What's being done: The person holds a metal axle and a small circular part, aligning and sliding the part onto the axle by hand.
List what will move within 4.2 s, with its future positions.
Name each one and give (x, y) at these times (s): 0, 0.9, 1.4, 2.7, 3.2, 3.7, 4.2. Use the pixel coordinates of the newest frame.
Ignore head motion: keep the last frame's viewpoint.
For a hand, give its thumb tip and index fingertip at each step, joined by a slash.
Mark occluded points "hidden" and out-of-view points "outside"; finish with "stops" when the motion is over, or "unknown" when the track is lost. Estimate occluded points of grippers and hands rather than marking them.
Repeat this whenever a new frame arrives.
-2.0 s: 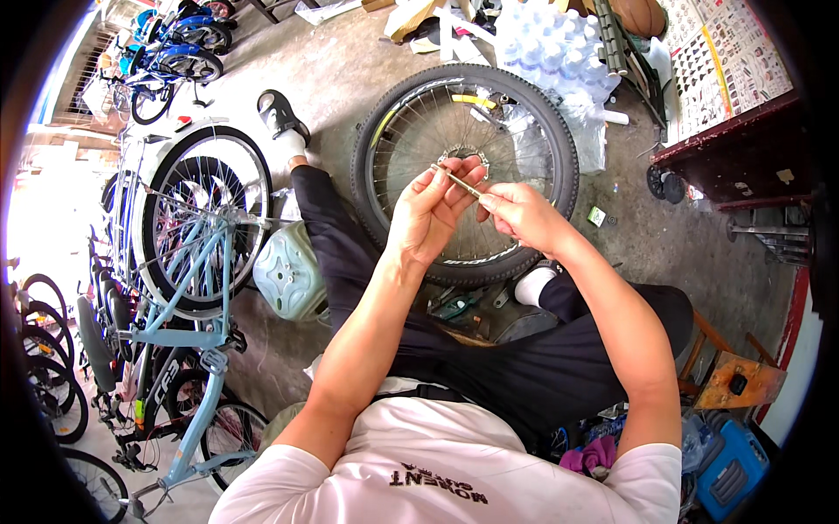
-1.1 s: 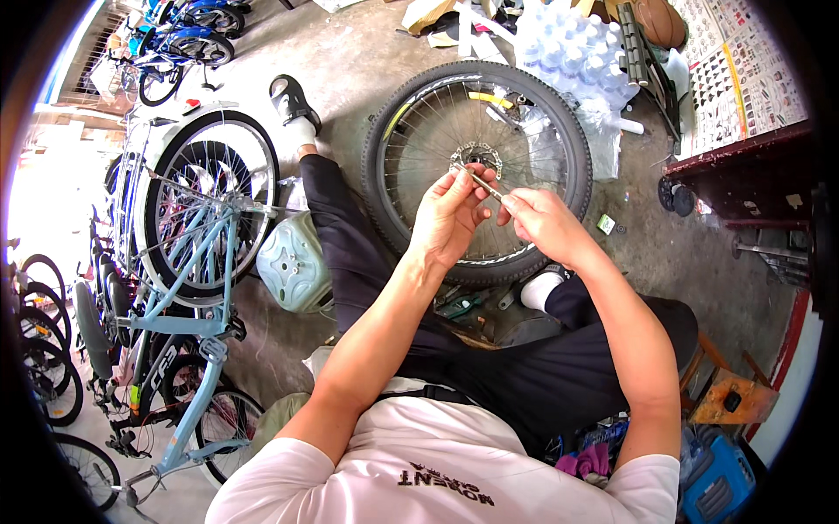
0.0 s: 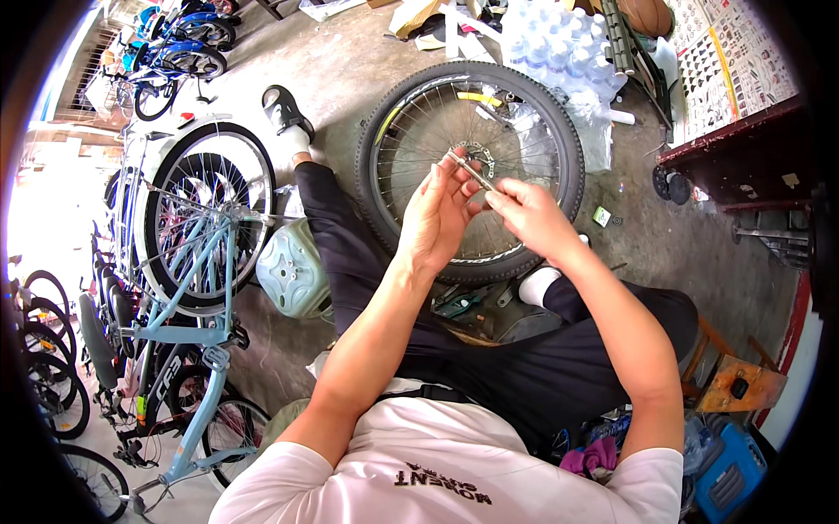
metal axle rod: (481, 179) (472, 187) (474, 180) (476, 195) (478, 197) (482, 191) (485, 191)
left hand: (440, 169)/(458, 159) (441, 169)/(463, 154) (453, 158)/(474, 146) (449, 168)/(462, 167) (445, 170)/(463, 163) (449, 167)/(469, 159) (451, 168)/(475, 157)
right hand: (491, 196)/(498, 202) (482, 198)/(482, 222) (486, 194)/(481, 217) (486, 202)/(487, 226) (487, 204)/(488, 228) (495, 202)/(494, 227) (497, 203)/(498, 228)

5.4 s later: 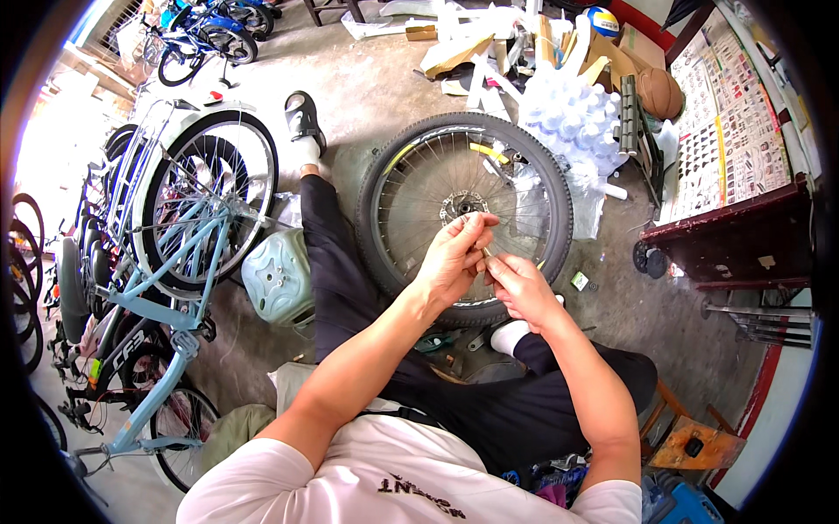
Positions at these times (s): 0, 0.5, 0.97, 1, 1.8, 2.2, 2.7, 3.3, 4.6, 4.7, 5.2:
metal axle rod: (486, 252) (485, 245) (489, 241) (488, 241) (486, 244) (488, 241) (490, 240) (494, 241) stops
left hand: (473, 217)/(493, 220) (465, 218)/(483, 213) (446, 210)/(485, 210) (441, 209)/(484, 209) (416, 201)/(489, 202) (415, 200)/(491, 203) (420, 202)/(488, 205) stops
right hand: (490, 258)/(487, 281) (494, 257)/(491, 280) (499, 254)/(496, 279) (499, 254)/(495, 278) (495, 255)/(491, 278) (498, 255)/(494, 278) (499, 253)/(495, 279) (503, 252)/(498, 275) stops

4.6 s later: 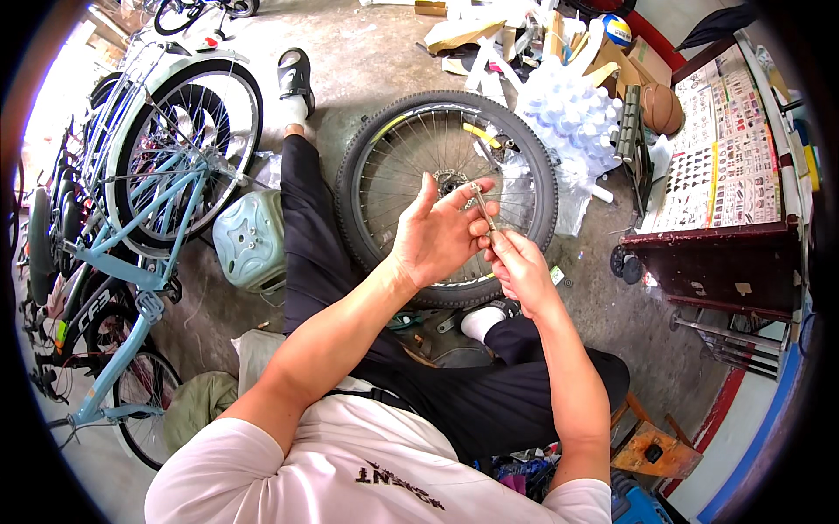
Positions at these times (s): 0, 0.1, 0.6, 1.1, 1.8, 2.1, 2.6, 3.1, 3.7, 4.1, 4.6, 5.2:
small round metal nut: (476, 191) (477, 192) (476, 193) (473, 191) (475, 192) (472, 189) (472, 191) (470, 190) (469, 189) (466, 191) (462, 192) (457, 195)
left hand: (423, 172)/(487, 182) (422, 174)/(486, 180) (418, 172)/(485, 180) (416, 173)/(484, 181) (415, 170)/(487, 178) (415, 173)/(484, 178) (414, 172)/(484, 178) (432, 176)/(482, 181) (455, 186)/(477, 176) (450, 183)/(474, 181) (444, 178)/(474, 180) (449, 191)/(462, 189)

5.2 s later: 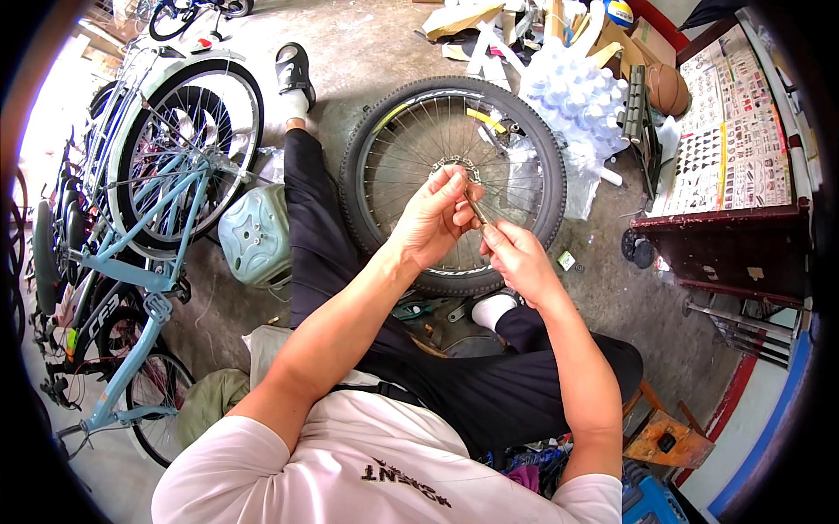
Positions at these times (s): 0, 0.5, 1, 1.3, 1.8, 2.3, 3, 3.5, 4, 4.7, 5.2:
metal axle rod: (480, 214) (480, 211) (477, 217) (480, 208) (498, 208) (490, 211) (479, 210) (471, 244) (478, 227) (472, 231) (473, 235)
small round metal nut: (460, 179) (461, 181) (461, 179) (460, 177) (326, 223) (260, 250) hidden hidden hidden hidden hidden
left hand: (452, 176)/(465, 173) (444, 169)/(471, 167) (456, 174)/(465, 178) (452, 169)/(471, 166) (396, 169)/(398, 169) (270, 249)/(262, 248) (292, 232)/(290, 226) (454, 250)/(460, 234) (455, 244)/(449, 231) unknown
right hand: (488, 229)/(486, 255) (488, 229)/(487, 255) (483, 228)/(484, 255) (487, 225)/(486, 251) (499, 223)/(500, 247) (495, 225)/(499, 250) (484, 227)/(494, 244) (477, 247)/(486, 234) (549, 199)/(528, 216) (532, 196)/(513, 194) (528, 201)/(517, 199)

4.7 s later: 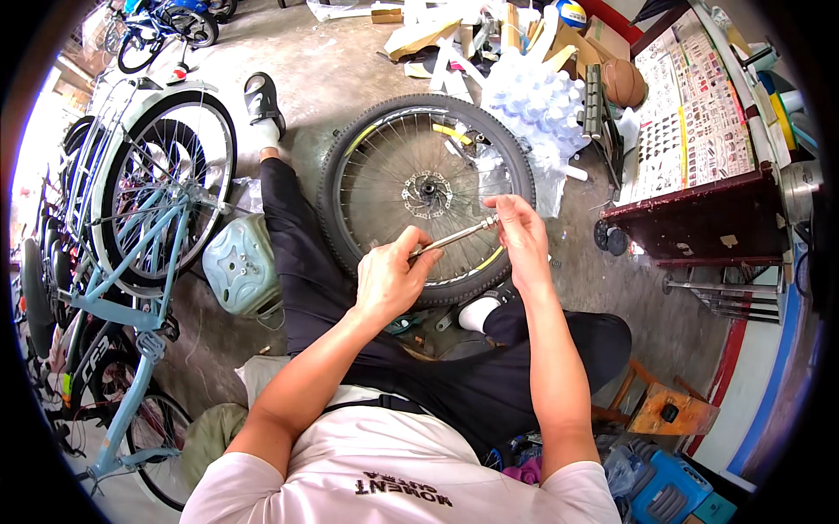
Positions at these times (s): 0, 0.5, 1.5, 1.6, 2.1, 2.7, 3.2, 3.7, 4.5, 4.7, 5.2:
right hand: (504, 199)/(487, 200) (502, 205)/(491, 204) (504, 207)/(489, 207) (501, 209)/(487, 211) (505, 206)/(484, 207) (512, 196)/(483, 218) (489, 218)/(483, 217) (491, 223)/(481, 215) (488, 216)/(486, 214) stops

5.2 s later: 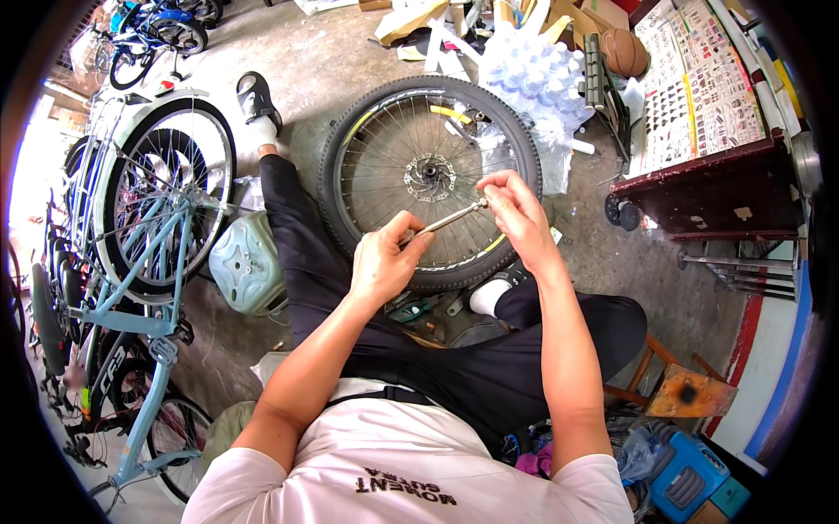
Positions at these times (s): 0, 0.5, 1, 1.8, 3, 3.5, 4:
right hand: (484, 197)/(481, 190) (482, 198)/(480, 186) (483, 199)/(482, 196) (488, 203)/(481, 198) (481, 201)/(483, 199) (494, 180)/(494, 211) (482, 190)/(495, 218)

